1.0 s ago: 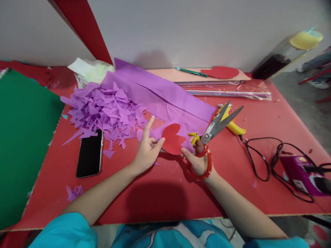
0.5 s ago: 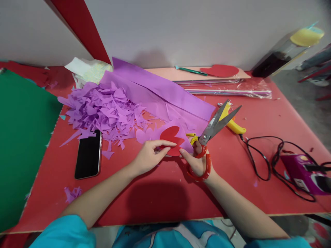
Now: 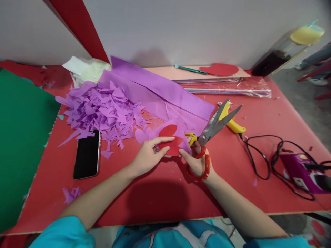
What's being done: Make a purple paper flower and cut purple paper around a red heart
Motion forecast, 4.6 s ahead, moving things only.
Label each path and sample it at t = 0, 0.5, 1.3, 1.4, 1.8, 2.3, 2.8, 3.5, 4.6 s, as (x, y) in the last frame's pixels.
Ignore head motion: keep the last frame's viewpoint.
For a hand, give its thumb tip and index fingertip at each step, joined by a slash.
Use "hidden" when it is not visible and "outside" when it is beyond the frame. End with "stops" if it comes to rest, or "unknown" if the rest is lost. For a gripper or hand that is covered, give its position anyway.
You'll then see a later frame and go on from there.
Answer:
red paper heart: (169, 140) (167, 139) (168, 140) (168, 141) (169, 141) (171, 143) (171, 143) (171, 143) (175, 152)
small purple paper piece: (179, 134) (178, 134) (180, 135) (180, 135) (181, 136) (182, 137) (182, 138) (183, 138) (186, 146)
left hand: (168, 148)/(172, 139) (164, 147)/(170, 136) (167, 149)/(173, 138) (168, 149)/(172, 138) (168, 149)/(172, 139) (169, 149)/(174, 141) (167, 146)/(173, 141) (167, 146)/(173, 141) (172, 153)/(179, 149)
right hand: (179, 148)/(184, 146) (183, 146)/(188, 141) (179, 149)/(181, 144) (179, 149)/(182, 144) (178, 151)/(180, 143) (178, 150)/(178, 140) (177, 150)/(179, 140) (177, 151)/(178, 140) (178, 150)/(183, 143)

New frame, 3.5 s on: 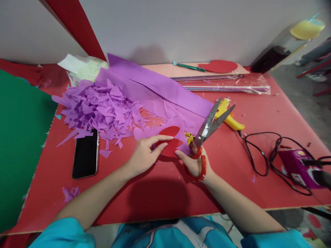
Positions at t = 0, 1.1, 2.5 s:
red paper heart: (169, 141) (174, 150) (145, 113)
scissors with red and yellow handles: (200, 139) (201, 137) (185, 136)
small purple paper piece: (181, 136) (184, 144) (157, 108)
left hand: (165, 144)/(171, 139) (171, 151)/(177, 147) (149, 125)/(151, 116)
right hand: (176, 149)/(176, 138) (176, 148)/(181, 141) (177, 148)/(172, 143)

